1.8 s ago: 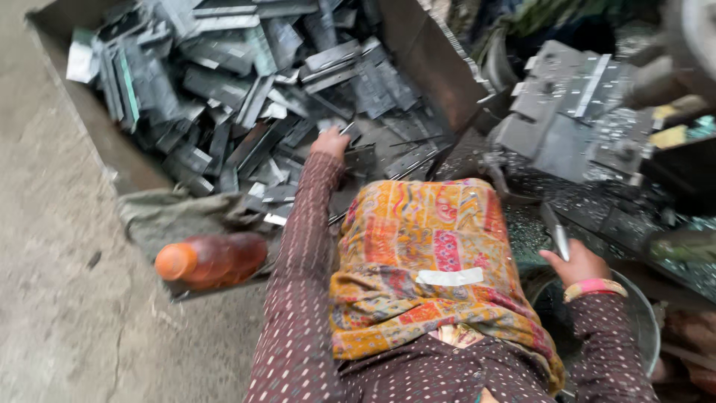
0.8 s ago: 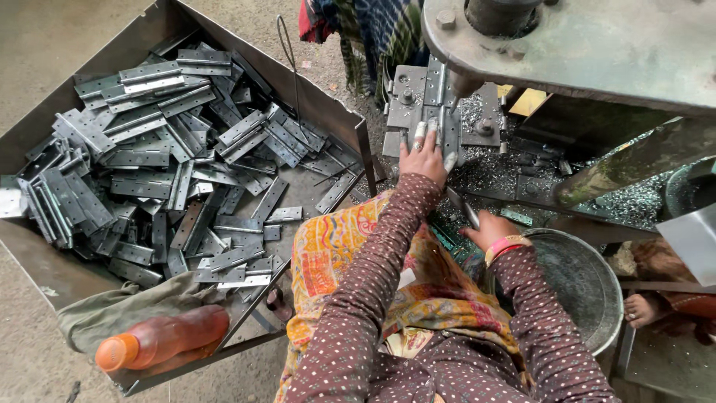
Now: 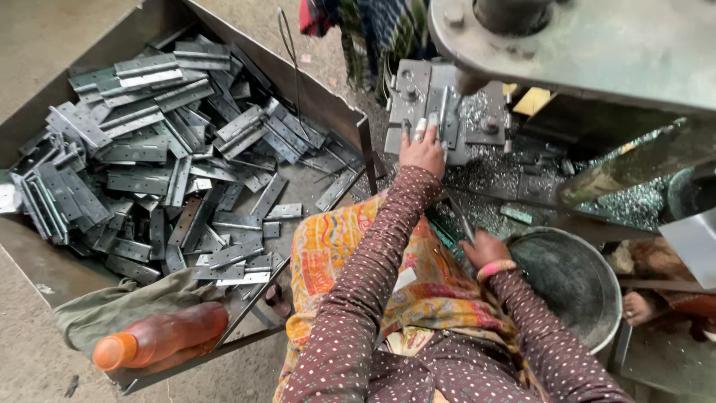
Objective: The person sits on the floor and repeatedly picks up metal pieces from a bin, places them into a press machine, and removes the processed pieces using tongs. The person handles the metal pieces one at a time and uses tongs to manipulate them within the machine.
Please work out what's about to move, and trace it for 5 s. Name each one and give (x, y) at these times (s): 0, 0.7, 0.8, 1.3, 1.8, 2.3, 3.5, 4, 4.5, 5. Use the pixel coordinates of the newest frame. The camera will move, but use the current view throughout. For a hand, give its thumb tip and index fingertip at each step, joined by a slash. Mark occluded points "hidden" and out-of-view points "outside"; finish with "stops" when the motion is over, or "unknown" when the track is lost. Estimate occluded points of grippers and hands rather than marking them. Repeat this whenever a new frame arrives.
metal lever handle: (462, 222) (464, 206) (463, 210) (467, 207) (473, 215) (473, 215) (467, 206) stops
steel hinge: (443, 115) (443, 97) (442, 90) (441, 120) (448, 129) (443, 137) (447, 108) (443, 98) (437, 87) (437, 87)
left hand: (437, 158)/(435, 150) (434, 142)/(442, 135) (436, 134)/(433, 137) (436, 166)/(431, 165) (451, 153)/(451, 144) (435, 168)/(429, 157) (441, 151)/(438, 147) (437, 146)/(436, 143) (403, 145)/(402, 132) (266, 209)/(264, 200)
right hand: (459, 248)/(475, 245) (462, 237)/(482, 230) (461, 238)/(478, 234) (474, 204)/(493, 199) (490, 194)/(513, 187) (482, 200)/(505, 193) (465, 236)/(484, 228) (463, 236)/(481, 229) (464, 237)/(484, 235) (469, 234)/(490, 235)

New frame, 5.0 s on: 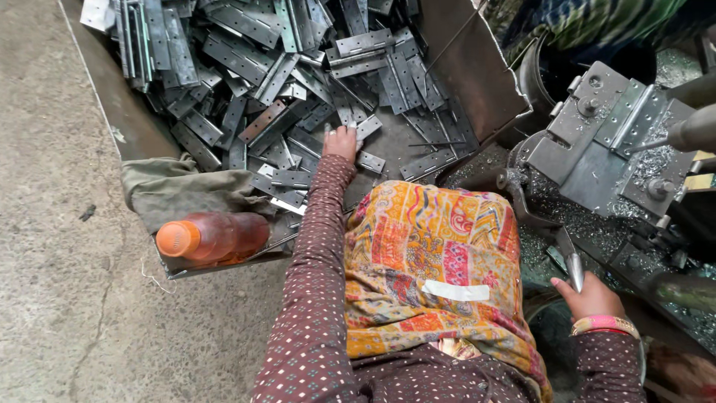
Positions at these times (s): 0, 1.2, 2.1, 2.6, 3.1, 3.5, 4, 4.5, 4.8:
metal lever handle: (571, 260) (556, 258) (561, 253) (531, 260) (547, 262) (550, 254) (554, 249) (549, 253) (537, 264)
steel hinge: (362, 130) (579, 179) (580, 170) (586, 163) (595, 155) (599, 156) (614, 137) (615, 129) (614, 126)
left hand: (349, 147)/(351, 137) (540, 195)/(555, 173) (574, 209)/(559, 198) (568, 199)/(562, 193) (583, 186)/(577, 180) (579, 196)/(573, 188) (588, 182)/(582, 178) (585, 172)/(579, 170) (586, 168)/(573, 169)
right hand: (555, 282)/(574, 292) (538, 276)/(559, 278) (540, 274)/(564, 276) (520, 279)/(534, 283) (535, 276)/(553, 283) (532, 277)/(550, 279) (534, 275)/(553, 278) (529, 278)/(549, 281) (525, 279)/(540, 285)

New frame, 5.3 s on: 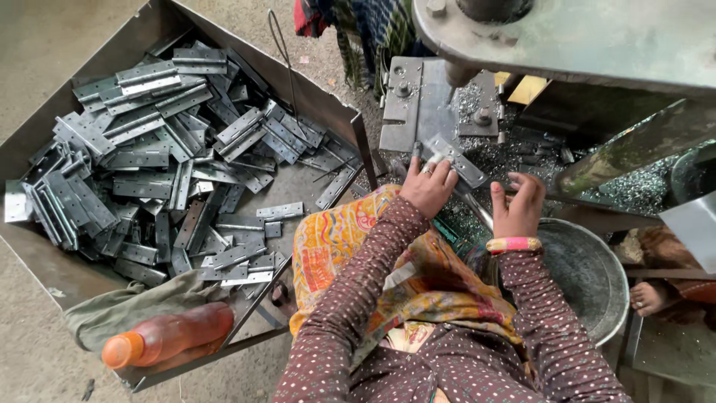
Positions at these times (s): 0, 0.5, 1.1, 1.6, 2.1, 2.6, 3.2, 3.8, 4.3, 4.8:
metal lever handle: (474, 206) (474, 206) (462, 218) (459, 224) (458, 214) (463, 220) (480, 206) (480, 206) (467, 205) (470, 203)
steel hinge: (456, 162) (417, 131) (440, 127) (437, 118) (437, 95) (440, 81) stops
steel hinge: (280, 212) (280, 212) (280, 212) (280, 212) (280, 212) (280, 212) (282, 211) (278, 203) (431, 126) (445, 132)
left hand: (450, 178)/(449, 170) (428, 155)/(424, 136) (435, 154)/(430, 152) (437, 149)/(432, 147) (439, 140)/(437, 137) (437, 130)/(436, 132) (286, 217)/(288, 197) (286, 207)/(289, 202) (438, 151)/(424, 128) (451, 159)/(438, 159)
right hand: (494, 184)/(513, 178) (492, 187)/(512, 181) (458, 239)/(476, 223) (461, 237)/(477, 225) (461, 232)/(476, 226) (464, 236)/(481, 230) (478, 228)/(501, 228) (477, 226)/(497, 217) (464, 227)/(485, 220) (465, 224)/(487, 216)

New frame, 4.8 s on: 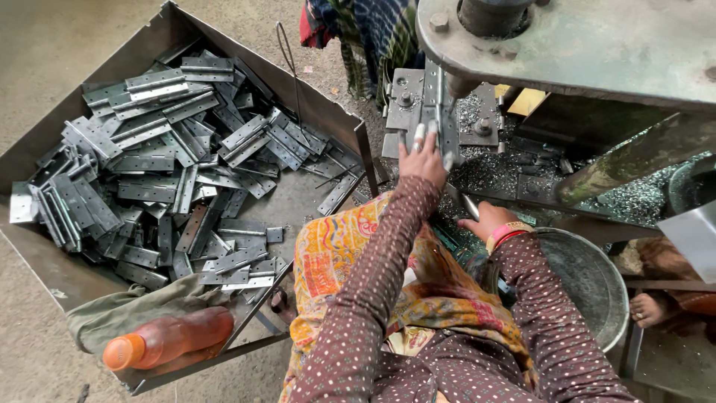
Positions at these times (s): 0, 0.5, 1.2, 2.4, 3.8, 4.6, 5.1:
metal lever handle: (467, 204) (465, 217) (463, 204) (477, 204) (462, 209) (459, 224) (463, 226)
steel hinge: (440, 132) (441, 134) (440, 98) (452, 158) (437, 127) (438, 109) (433, 91)
left hand: (447, 159)/(434, 160) (437, 157)/(434, 154) (440, 138)/(437, 137) (444, 180)/(443, 168) (434, 152)/(429, 149) (437, 151)/(435, 145) (435, 138)/(435, 135)
right hand: (462, 224)/(484, 217) (465, 238)/(483, 231) (463, 230)/(482, 224) (479, 188)/(501, 179) (463, 238)/(482, 224) (458, 242)/(474, 239) (463, 240)/(481, 238)

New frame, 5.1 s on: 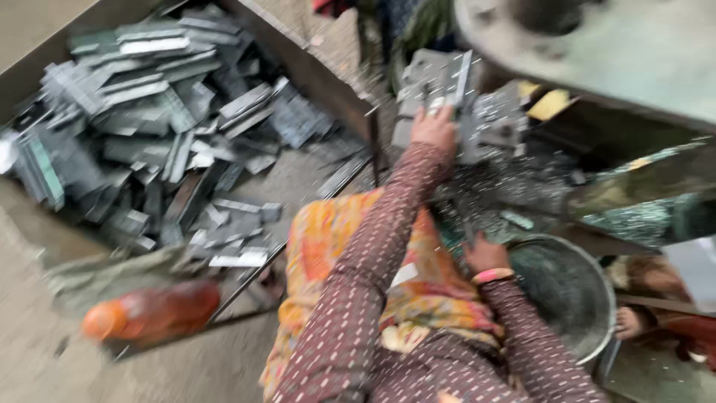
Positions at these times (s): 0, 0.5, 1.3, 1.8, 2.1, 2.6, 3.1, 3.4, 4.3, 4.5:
metal lever handle: (465, 224) (485, 211) (474, 202) (477, 206) (469, 216) (469, 210) (470, 205) (467, 216) (486, 212) (486, 212)
steel hinge: (237, 208) (238, 205) (353, 112) (471, 139) (474, 121) (469, 107) (471, 89) (471, 91) (485, 161) (486, 151)
left hand: (455, 131)/(455, 128) (265, 189)/(267, 178) (340, 115)/(339, 86) (453, 169)/(448, 159) (454, 148)/(450, 141) (453, 143)/(449, 135) (460, 130)/(455, 128) (454, 141)/(452, 136) (457, 183)/(459, 170) (464, 164)/(465, 158)
right hand: (464, 239)/(481, 238) (481, 233)/(505, 239) (468, 223)/(490, 221) (467, 223)/(488, 220) (464, 235)/(481, 234) (464, 234)/(483, 230) (465, 233)/(484, 232) (461, 237)/(479, 235) (493, 197)/(511, 195) (497, 196)/(515, 194)

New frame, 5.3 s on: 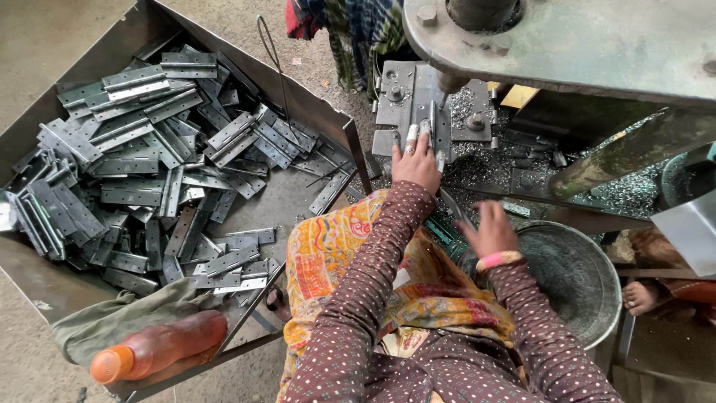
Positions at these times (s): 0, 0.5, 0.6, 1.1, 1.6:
steel hinge: (432, 130) (434, 116) (433, 117) (436, 96) (436, 88)
left hand: (431, 160)/(426, 151) (431, 148)/(426, 146) (434, 145)/(427, 142) (437, 138)/(435, 136) (432, 132)/(431, 132)
right hand: (455, 229)/(480, 212) (460, 235)/(479, 226) (457, 238)/(473, 233) (457, 235)/(476, 226) (459, 237)/(480, 235)

